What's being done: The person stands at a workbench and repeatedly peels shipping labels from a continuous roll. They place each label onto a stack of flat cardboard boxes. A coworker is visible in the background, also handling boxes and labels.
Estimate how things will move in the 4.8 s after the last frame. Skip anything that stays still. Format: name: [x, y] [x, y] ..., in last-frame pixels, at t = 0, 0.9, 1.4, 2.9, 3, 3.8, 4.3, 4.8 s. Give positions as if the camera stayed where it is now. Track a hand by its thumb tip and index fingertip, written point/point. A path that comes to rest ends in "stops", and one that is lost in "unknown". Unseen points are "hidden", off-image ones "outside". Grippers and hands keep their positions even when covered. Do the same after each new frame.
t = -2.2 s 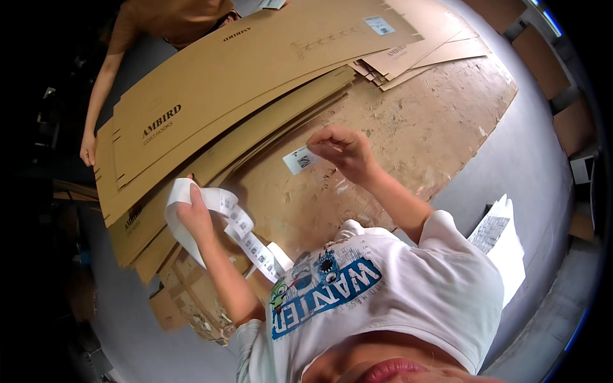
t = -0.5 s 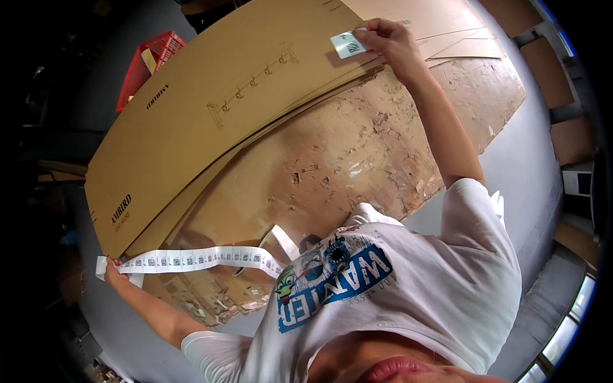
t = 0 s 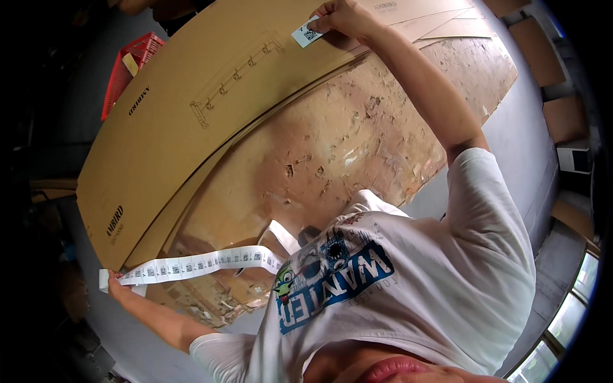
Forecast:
long white label backing strip: [187, 266] [180, 266] [176, 264] [177, 309] [204, 261] [332, 99] [323, 104] [300, 167]
QR code label: [307, 34] [306, 34] [312, 31] outside outside outside hidden hidden
QR code label: hidden hidden hidden hidden hidden hidden [355, 124] [329, 181]
flat AMBIRD cardboard box: [187, 110] [191, 108] [192, 109] outside outside [393, 1] [433, 12] [433, 12]
left hand: [108, 267]/[113, 273] [109, 266]/[114, 272] [107, 265]/[112, 270] [122, 289]/[119, 288] [172, 216]/[169, 215] [282, 63]/[285, 67] [261, 24]/[282, 41] [302, 150]/[295, 138]
right hand: [310, 26]/[318, 28] [306, 36]/[320, 19] [339, 42]/[345, 29] [342, 20]/[328, 4] outside [400, 36]/[407, 37] [358, 127]/[328, 92] [332, 165]/[328, 155]

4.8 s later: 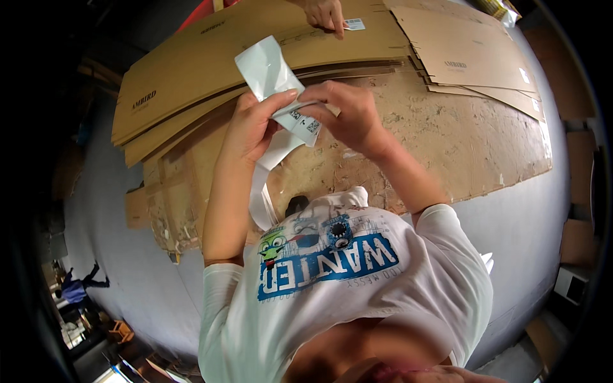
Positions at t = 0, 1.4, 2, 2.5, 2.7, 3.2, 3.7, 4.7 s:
long white label backing strip: [283, 101] [246, 117] [240, 125] [265, 123] [260, 129] [261, 135] [242, 129] [221, 135]
QR code label: [295, 115] [356, 36] [355, 29] hidden hidden hidden hidden hidden
QR code label: hidden hidden hidden [283, 146] [272, 157] [277, 128] [363, 33] [358, 34]
left hand: [290, 91]/[293, 86] [231, 100]/[230, 93] [234, 112]/[228, 97] [248, 97]/[260, 92] [266, 120]/[272, 110] [253, 122]/[255, 115] [240, 121]/[243, 114] [203, 125]/[203, 114]
right hand: [305, 108]/[303, 97] [364, 38]/[375, 38] [348, 72]/[368, 48] [291, 141]/[285, 99] [288, 150]/[279, 121] [304, 108]/[301, 102] [373, 29]/[378, 29] [376, 38]/[388, 31]

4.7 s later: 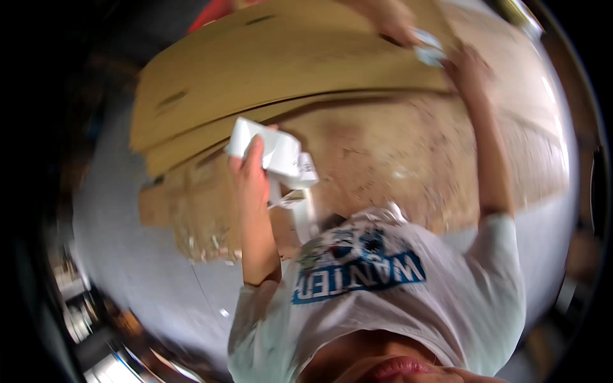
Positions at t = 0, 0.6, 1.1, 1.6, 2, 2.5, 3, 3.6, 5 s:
long white label backing strip: [278, 153] [191, 176] [187, 189] [169, 188] [177, 176] [280, 131] [380, 157] [395, 128] [331, 230]
QR code label: [430, 56] [434, 56] [434, 56] [434, 56] [454, 46] [579, 121] [558, 128] [556, 106] hidden
flat AMBIRD cardboard box: [287, 57] [266, 61] [304, 51] [297, 51] [313, 51] [457, 79] [533, 106] [514, 83] [510, 89]
left hand: [257, 141]/[252, 125] [137, 127]/[134, 130] [128, 131]/[124, 135] [117, 125]/[115, 129] [124, 132]/[124, 135] [300, 138]/[293, 131] [389, 147]/[384, 144] [386, 115]/[374, 110] [303, 200]/[309, 175]
right hand: [442, 60]/[453, 54] [430, 86]/[433, 70] [463, 80]/[479, 78] [463, 75]/[473, 77] [489, 58]/[488, 65] [498, 161]/[478, 131] [523, 131]/[520, 121] [507, 114]/[508, 122] [351, 234]/[338, 205]

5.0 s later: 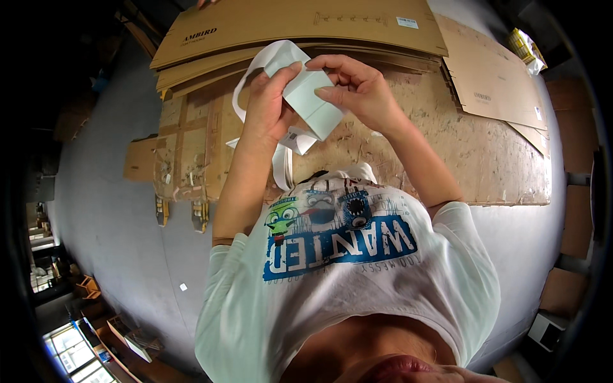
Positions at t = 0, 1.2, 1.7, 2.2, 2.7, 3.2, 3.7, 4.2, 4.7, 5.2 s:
long white label backing strip: [306, 96] [310, 67] [316, 95] [336, 92] [345, 77] [319, 83] [313, 89] [283, 90] [211, 94] [215, 148]
QR code label: hidden [315, 83] [330, 103] [333, 77] [346, 63] [411, 32] [407, 31] [410, 34] [390, 13] [390, 13]
QR code label: hidden hidden hidden [339, 109] [347, 95] [323, 98] [318, 101] [283, 91] [207, 93] hidden
flat AMBIRD cardboard box: hidden hidden hidden hidden hidden hidden hidden hidden [260, 35] [275, 45]
left hand: [289, 64]/[297, 59] [308, 63]/[315, 64] [307, 80]/[318, 83] [324, 67]/[330, 66] [332, 62]/[337, 62] [310, 64]/[314, 63] [304, 64]/[309, 66] [263, 60]/[274, 59] [173, 72]/[173, 62] [166, 62]/[162, 68]
right hand: [323, 86]/[315, 63] [329, 71]/[328, 64] [331, 89]/[327, 78] [349, 79]/[345, 65] [359, 64]/[359, 59] [418, 29]/[423, 34] [417, 27]/[420, 29] [424, 32]/[439, 27] [379, 36]/[377, 26] [323, 67]/[320, 46]

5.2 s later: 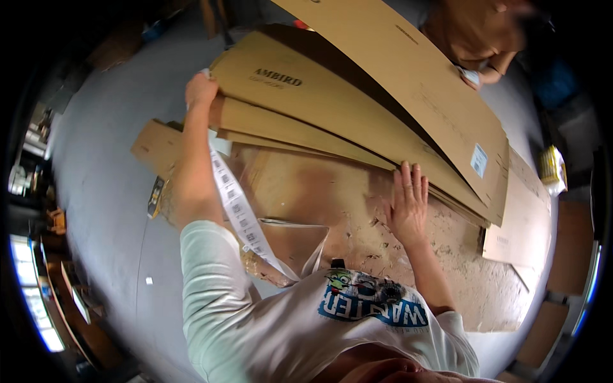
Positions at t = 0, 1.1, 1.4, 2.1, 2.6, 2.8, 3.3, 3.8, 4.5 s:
long white label backing strip: [235, 206] [224, 189] [413, 198] [430, 224] [410, 207] [373, 194] [304, 161] [298, 167] [304, 167]
QR code label: hidden hidden [400, 222] [430, 220] [464, 223] [525, 193] [494, 182] [496, 183] [500, 190]
flat AMBIRD cardboard box: [340, 115] [392, 132] [423, 142] [423, 142] [423, 142] [423, 142] [399, 129] [409, 128] [404, 129]
left hand: [213, 78]/[206, 81] [221, 94]/[217, 96] [431, 138]/[435, 149] [441, 206]/[443, 196] [412, 180]/[410, 164] [372, 170]/[372, 152] [312, 121]/[313, 110] stops
right hand: [390, 197]/[399, 173] [414, 225]/[416, 217] [412, 204]/[427, 171] [439, 231]/[450, 207] [474, 231]/[477, 224] [525, 195]/[523, 190] [495, 182]/[499, 178] [495, 182]/[501, 178] [503, 193]/[516, 192]

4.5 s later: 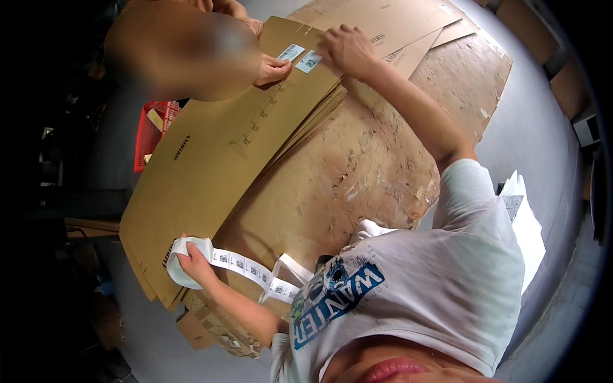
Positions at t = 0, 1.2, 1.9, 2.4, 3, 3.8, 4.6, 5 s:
long white label backing strip: [220, 259] [219, 315] [222, 316] [221, 320] [230, 319] stops
flat AMBIRD cardboard box: [225, 148] [221, 154] [237, 154] [230, 158] [233, 155] stops
left hand: [187, 243]/[184, 234] [146, 284]/[147, 291] [154, 280]/[154, 291] [153, 283]/[153, 294] stops
right hand: [318, 56]/[325, 35] [343, 49]/[358, 53] [329, 40]/[324, 36] [322, 46]/[315, 44] [324, 71]/[320, 66] [314, 65]/[315, 58] [311, 65]/[313, 64] [317, 53]/[315, 47]

